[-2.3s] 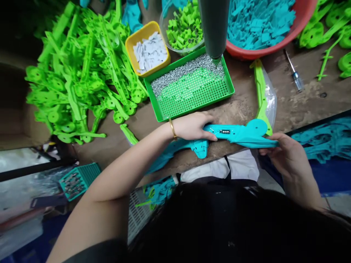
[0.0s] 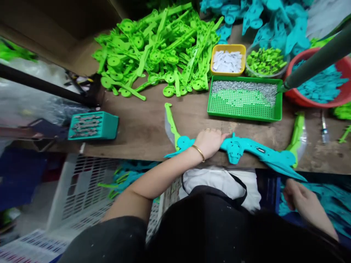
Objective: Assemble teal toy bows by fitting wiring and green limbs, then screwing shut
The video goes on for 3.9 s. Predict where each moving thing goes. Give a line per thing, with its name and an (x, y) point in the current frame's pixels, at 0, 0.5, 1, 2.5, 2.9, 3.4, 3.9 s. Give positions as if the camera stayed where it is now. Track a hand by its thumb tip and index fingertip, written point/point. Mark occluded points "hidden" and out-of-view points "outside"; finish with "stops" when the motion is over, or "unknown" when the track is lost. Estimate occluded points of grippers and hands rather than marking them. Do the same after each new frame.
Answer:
teal toy bow with green limbs: (235, 148) (229, 137) stops
dark electric screwdriver: (321, 60) (321, 60) (321, 60) (321, 60) (321, 60) (321, 60) (332, 47)
small teal cover piece: hidden hidden outside (252, 133) (251, 134) (249, 138) (249, 139)
left hand: (228, 135)/(217, 136) (220, 124)/(211, 128) stops
right hand: (291, 179)/(294, 197) (309, 90)/(310, 88) (345, 68)/outside (252, 137)/(251, 140) (253, 135)/(252, 140) (250, 139)/(252, 133) (296, 50)/(318, 34)

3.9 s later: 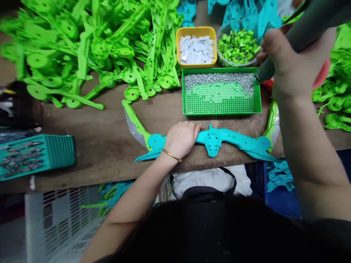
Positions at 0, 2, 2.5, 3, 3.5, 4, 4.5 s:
teal toy bow with green limbs: (212, 140) (214, 139) (220, 145) (222, 144) (219, 153) (208, 160) (211, 155)
dark electric screwdriver: (307, 31) (288, 132) (265, 49) (254, 54) (191, 65) (131, 43) (128, 31)
left hand: (200, 126)/(191, 131) (200, 125)/(194, 128) (199, 127)/(193, 126) (148, 118)/(133, 110) (148, 115)/(145, 109) (153, 116)/(152, 112) (151, 113)/(149, 109)
right hand: (269, 36)/(291, 13) (243, 131)/(244, 117) (236, 48)/(249, 39) (216, 66)/(226, 61) (145, 39)/(139, 33) (75, 69)/(112, 48) (66, 49)/(109, 40)

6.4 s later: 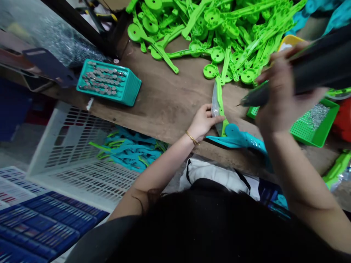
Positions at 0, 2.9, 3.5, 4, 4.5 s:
teal toy bow with green limbs: (270, 152) (285, 153) (281, 159) (276, 154) (285, 153)
dark electric screwdriver: (304, 72) (319, 117) (318, 117) (318, 117) (343, 100)
left hand: (228, 118)/(219, 108) (241, 132)/(229, 120) (240, 134)/(234, 130) (239, 129)/(231, 126) (236, 132)/(227, 129)
right hand: (276, 68)/(280, 54) (259, 122)/(271, 106) unknown

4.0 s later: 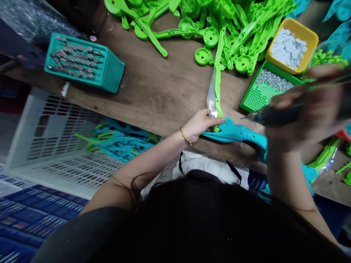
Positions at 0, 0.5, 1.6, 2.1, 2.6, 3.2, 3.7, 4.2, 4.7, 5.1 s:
teal toy bow with green limbs: (264, 146) (273, 145) (269, 147) (264, 145) (272, 145) (274, 146) (266, 151) (270, 154) (273, 148) (276, 147)
dark electric screwdriver: (307, 106) (334, 92) (302, 118) (268, 114) (310, 102) (343, 92) (342, 93) (341, 94) (340, 96) (349, 101)
left hand: (229, 120)/(223, 117) (226, 123)/(218, 121) (226, 134)/(220, 121) (225, 133)/(220, 122) (220, 131)/(217, 121) (218, 130)/(217, 122) (217, 129)/(217, 120) (217, 129)/(216, 120) (214, 131)/(210, 123) (212, 133)/(206, 125)
right hand: (315, 86)/(328, 78) (335, 76)/outside (258, 96)/(275, 54) (225, 115)/(240, 94) unknown

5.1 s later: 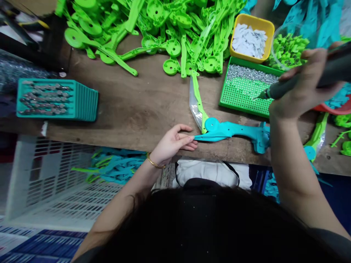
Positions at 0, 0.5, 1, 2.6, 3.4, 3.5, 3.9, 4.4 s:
teal toy bow with green limbs: (261, 137) (259, 138) (256, 136) (252, 137) (248, 132) (248, 132) (248, 132) (243, 130)
dark electric screwdriver: (312, 77) (287, 121) hidden (308, 118) (325, 68) (326, 71) (319, 111) (331, 91)
left hand: (196, 138)/(191, 131) (196, 138)/(191, 130) (188, 139)/(185, 133) (231, 135)/(227, 127) (231, 131)/(234, 124) (231, 131)/(235, 123) (232, 131)/(233, 125) (230, 131)/(229, 124)
right hand: (321, 53)/(329, 52) (245, 121)/(264, 105) unknown

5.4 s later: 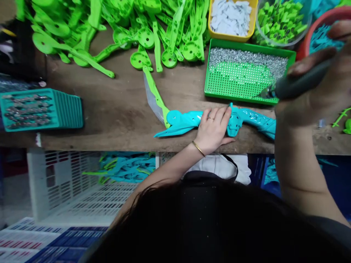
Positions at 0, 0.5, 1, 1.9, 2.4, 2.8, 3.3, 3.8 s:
teal toy bow with green limbs: (234, 120) (233, 120) (232, 121) (219, 122) (219, 120) (220, 120) (221, 121) (223, 119)
dark electric screwdriver: (313, 77) (291, 132) (307, 119) outside (333, 80) (307, 87) (302, 37) (310, 83)
left hand: (233, 139)/(229, 109) (234, 134)/(230, 109) (233, 137)/(229, 109) (220, 136)/(217, 109) (221, 135)/(216, 110) (223, 134)/(217, 110) (223, 135)/(217, 110) (235, 135)/(224, 108)
right hand: (333, 33)/(336, 38) (264, 129)/(277, 108) unknown

